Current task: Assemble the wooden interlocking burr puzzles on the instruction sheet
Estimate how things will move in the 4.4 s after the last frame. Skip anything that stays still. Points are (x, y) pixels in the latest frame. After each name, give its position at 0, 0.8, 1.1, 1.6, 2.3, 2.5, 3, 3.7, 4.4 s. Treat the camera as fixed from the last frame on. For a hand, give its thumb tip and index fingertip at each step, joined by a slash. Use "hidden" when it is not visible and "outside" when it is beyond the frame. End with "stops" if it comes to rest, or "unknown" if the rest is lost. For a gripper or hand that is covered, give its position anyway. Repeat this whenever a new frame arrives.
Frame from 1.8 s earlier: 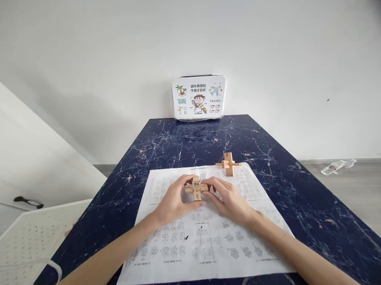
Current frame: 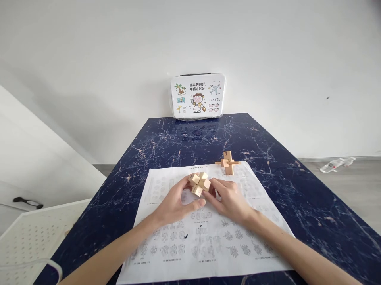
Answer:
light wooden block burr puzzle: (199, 184) (198, 192) (198, 194) (198, 196) (196, 192) (196, 194) (196, 203) (197, 203) (196, 189)
left hand: (205, 201)/(203, 177) (203, 204)/(201, 176) (204, 207)/(203, 183) (203, 207)/(204, 185) (207, 206)/(201, 180) (204, 206)/(201, 180) (208, 226)/(202, 192) (207, 225)/(205, 189) (204, 205)/(201, 180)
right hand: (205, 191)/(212, 198) (207, 192)/(204, 190) (206, 193)/(207, 197) (205, 194)/(205, 197) (204, 193)/(202, 191) (202, 193)/(199, 195) (201, 206)/(197, 209) (204, 202)/(206, 211) (201, 196)/(203, 199)

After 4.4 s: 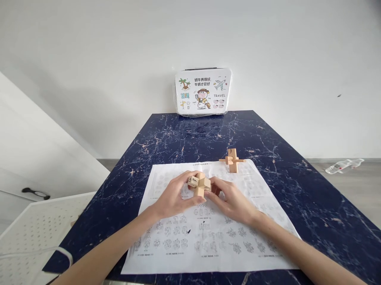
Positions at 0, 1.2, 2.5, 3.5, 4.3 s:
light wooden block burr puzzle: (199, 184) (202, 199) (201, 180) (196, 190) (177, 170)
left hand: (208, 200)/(205, 176) (210, 228)/(211, 186) (189, 176)/(190, 164) (201, 183)/(195, 189) (171, 163)/(172, 165)
right hand: (205, 192)/(206, 195) (208, 201)/(207, 216) (207, 183)/(212, 199) (199, 202)/(206, 207) (211, 180)/(214, 187)

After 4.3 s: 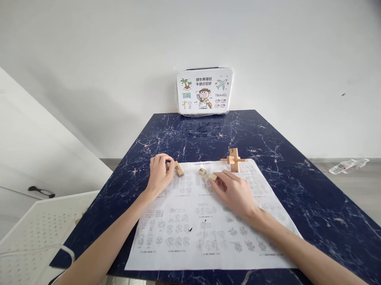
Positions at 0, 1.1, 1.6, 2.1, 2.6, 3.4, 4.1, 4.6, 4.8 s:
light wooden block burr puzzle: (179, 169) (191, 179) (169, 169) (162, 168) stops
flat slotted wooden piece with dark numeral: (234, 160) (234, 160) (234, 160) (234, 160) (234, 160) (234, 160) (213, 166) (200, 184) (199, 185)
flat slotted wooden piece: (231, 160) (231, 160) (231, 160) (231, 160) (231, 160) (231, 160) (213, 163) (201, 182) (200, 182)
flat slotted wooden piece: (236, 160) (236, 160) (236, 160) (236, 160) (236, 160) (236, 160) (211, 169) (203, 187) (202, 188)
left hand: (173, 162)/(173, 164) (199, 185)/(203, 176) (170, 168)/(171, 164) (196, 194)/(199, 200) (196, 193)/(200, 198) (196, 192)/(200, 198) (193, 183)/(196, 182) (208, 206)/(204, 168) (207, 205)/(204, 171)
right hand: (212, 179)/(216, 186) (210, 190)/(198, 181) (215, 182)/(208, 180) (214, 181)/(209, 182) (215, 174)/(214, 177) (222, 169)/(227, 150) (220, 168)/(220, 178) (212, 183)/(215, 197) (209, 185)/(209, 190)

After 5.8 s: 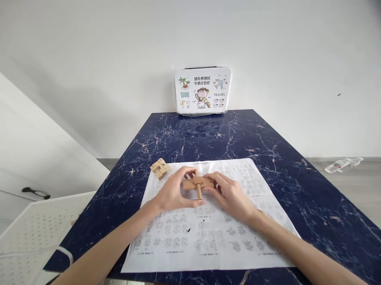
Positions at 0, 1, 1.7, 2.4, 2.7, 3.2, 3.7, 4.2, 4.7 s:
flat slotted wooden piece with dark numeral: (199, 184) (197, 190) (198, 192) (197, 191) (199, 191) (193, 182) (194, 179) (198, 188) (202, 196)
flat slotted wooden piece: (198, 180) (195, 179) (195, 181) (193, 178) (196, 179) (205, 168) (213, 173) hidden hidden
flat slotted wooden piece: (199, 187) (199, 183) (199, 184) (200, 180) (202, 183) (192, 175) (192, 174) (198, 181) (203, 178)
left hand: (205, 204)/(199, 172) (204, 206)/(200, 171) (207, 211)/(203, 175) (207, 206)/(199, 179) (209, 211)/(205, 174) (202, 195)/(197, 167) (205, 195)/(195, 164) (207, 206)/(199, 169) (210, 222)/(206, 175)
right hand: (207, 186)/(203, 180) (207, 187)/(204, 184) (209, 184)/(204, 184) (203, 194)/(201, 186) (203, 193)/(202, 194) (209, 179)/(206, 177) (214, 176)/(211, 176) (210, 183)/(207, 181) (212, 179)/(214, 183)

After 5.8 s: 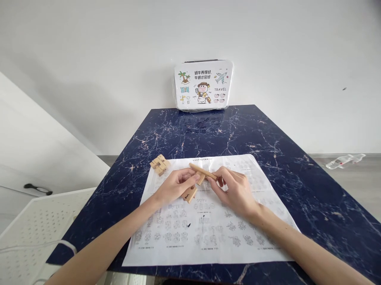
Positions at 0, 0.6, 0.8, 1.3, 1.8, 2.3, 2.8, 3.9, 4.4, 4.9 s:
flat slotted wooden piece with dark numeral: (190, 192) (199, 191) (199, 190) (200, 189) (202, 193) (209, 194) (172, 203) (143, 205) stops
flat slotted wooden piece: (199, 178) (199, 178) (202, 175) (202, 179) (204, 183) (214, 186) (177, 194) (140, 203) stops
flat slotted wooden piece: (203, 171) (205, 167) (205, 168) (203, 172) (204, 175) (216, 180) (180, 187) (154, 186) stops
left hand: (201, 178)/(202, 185) (204, 187)/(206, 190) (205, 188)/(202, 190) (205, 189)/(202, 185) (204, 190)/(200, 188) (220, 205)/(216, 178) (178, 203)/(180, 186) (180, 235)/(166, 256) stops
right hand: (213, 177)/(216, 183) (216, 168)/(212, 168) (216, 169)/(211, 167) (213, 172)/(206, 170) (212, 174)/(204, 171) (216, 168)/(208, 167) (213, 172)/(208, 172) (234, 220)/(226, 226) (229, 233)/(224, 239) (229, 233)/(223, 239)

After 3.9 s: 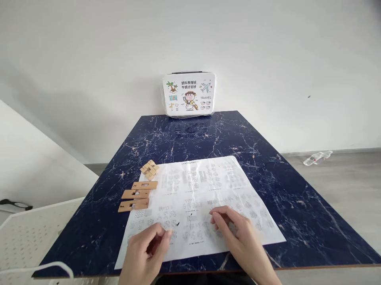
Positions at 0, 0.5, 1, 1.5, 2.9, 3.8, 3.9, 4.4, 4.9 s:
light wooden block burr puzzle: (150, 169) (150, 169) (150, 169) (150, 169) (150, 169) (151, 169) (151, 169) (152, 169) (162, 172)
left hand: (169, 234)/(156, 254) (167, 233)/(156, 254) (169, 234)/(158, 253) (169, 234)/(158, 255) (165, 222)/(164, 227) (162, 173)/(152, 162) (162, 173)/(152, 160) (161, 172)/(152, 161) (171, 177)/(165, 162)
right hand: (216, 215)/(211, 222) (212, 227)/(208, 233) (212, 227)/(208, 233) (212, 228)/(208, 234) (212, 229)/(209, 235) (212, 228)/(208, 236) (211, 228)/(208, 236) (212, 228)/(208, 235) (211, 226)/(206, 233)

